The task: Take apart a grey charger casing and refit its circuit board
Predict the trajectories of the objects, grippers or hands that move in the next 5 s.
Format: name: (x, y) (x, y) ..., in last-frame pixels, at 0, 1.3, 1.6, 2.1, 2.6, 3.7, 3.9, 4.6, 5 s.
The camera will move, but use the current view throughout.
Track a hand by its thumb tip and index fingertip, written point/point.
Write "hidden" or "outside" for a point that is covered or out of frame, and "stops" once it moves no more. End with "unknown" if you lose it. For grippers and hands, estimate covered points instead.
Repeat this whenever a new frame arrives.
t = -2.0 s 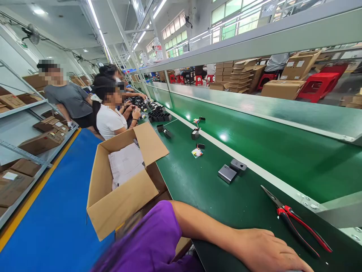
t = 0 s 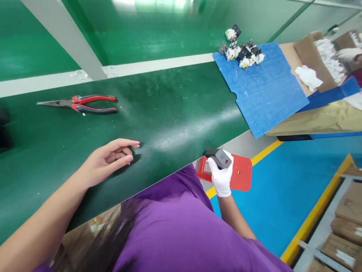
grey charger casing: (221, 159) hidden (236, 159) (235, 156) (171, 137) (8, 139) outside (16, 143) (15, 147)
circuit board with plug cover: hidden hidden hidden hidden (177, 153) (25, 131) (4, 131) (41, 133) (42, 136)
red-handled needle-nose pliers: (78, 104) (78, 104) (78, 104) (78, 104) (78, 104) (73, 106) (81, 106) (104, 133) (101, 138)
left hand: (132, 154)/(139, 144) (137, 155)/(139, 145) (136, 153)/(138, 145) (137, 152)/(138, 146) (156, 159)/(155, 127) outside outside (1, 132)/(32, 134) (0, 135)/(30, 134)

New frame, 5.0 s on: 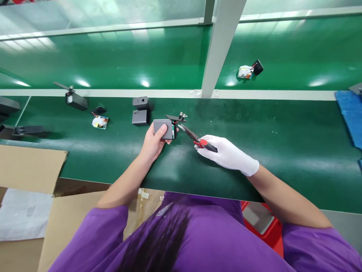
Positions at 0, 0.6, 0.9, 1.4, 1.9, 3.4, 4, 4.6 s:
grey charger casing: (163, 129) (166, 131) (169, 131) (174, 160) (168, 162) (172, 137) (168, 133) (175, 148)
circuit board with plug cover: (174, 128) (178, 130) (181, 131) (182, 161) (219, 139) (188, 130) (184, 125) (193, 141)
red-handled needle-nose pliers: (199, 142) (199, 143) (202, 141) (210, 161) (265, 151) (231, 136) (201, 122) (188, 123)
left hand: (167, 123)/(167, 123) (174, 131)/(165, 126) (178, 135)/(167, 129) (179, 179)/(184, 170) (179, 173)/(179, 159) (176, 142)/(183, 127) (169, 135)/(175, 120) (173, 150)/(185, 133)
right hand: (198, 149)/(197, 152) (198, 149)/(200, 152) (202, 145)/(205, 147) (219, 161)/(214, 158) (270, 159)/(272, 155) (241, 139)/(225, 124) (205, 132)/(200, 129) (188, 154)/(187, 131)

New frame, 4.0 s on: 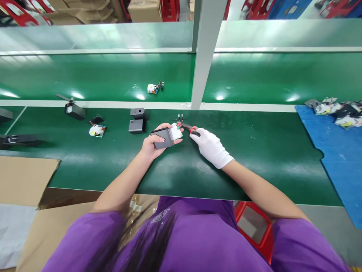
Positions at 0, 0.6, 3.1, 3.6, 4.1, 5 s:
grey charger casing: (162, 138) (168, 151) (157, 155) (116, 134) (174, 130) (194, 147)
circuit board with plug cover: (176, 131) (184, 145) hidden hidden (201, 132) (211, 143)
red-handled needle-nose pliers: (192, 130) (179, 130) (144, 151) (127, 142) (112, 134) (112, 134)
left hand: (163, 140)/(169, 127) (166, 153)/(177, 139) (167, 163)/(157, 150) (128, 137)/(116, 130) (175, 137)/(171, 120) (198, 159)/(198, 137)
right hand: (195, 138)/(191, 136) (180, 156)/(179, 136) unknown

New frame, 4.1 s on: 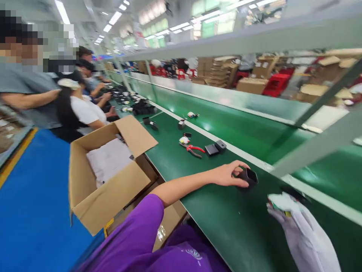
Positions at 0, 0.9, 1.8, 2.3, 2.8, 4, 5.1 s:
grey charger casing: (247, 178) (263, 209) (260, 211) (261, 212) (261, 213) (260, 214) (256, 202)
circuit board with plug cover: (284, 202) (297, 224) (282, 223) (282, 225) (284, 225) (271, 218) (267, 210)
left hand: (246, 183)/(247, 168) (263, 227)/(273, 204) (263, 229)/(276, 209) (263, 229)/(278, 210) (264, 229)/(278, 211) (261, 233)/(269, 210) (264, 211)/(265, 201)
right hand: (285, 203)/(285, 195) (283, 232)/(303, 222) (267, 225)/(285, 210) (267, 226)/(283, 212) (267, 226)/(287, 210) (268, 216)/(262, 200) (260, 210)/(262, 196)

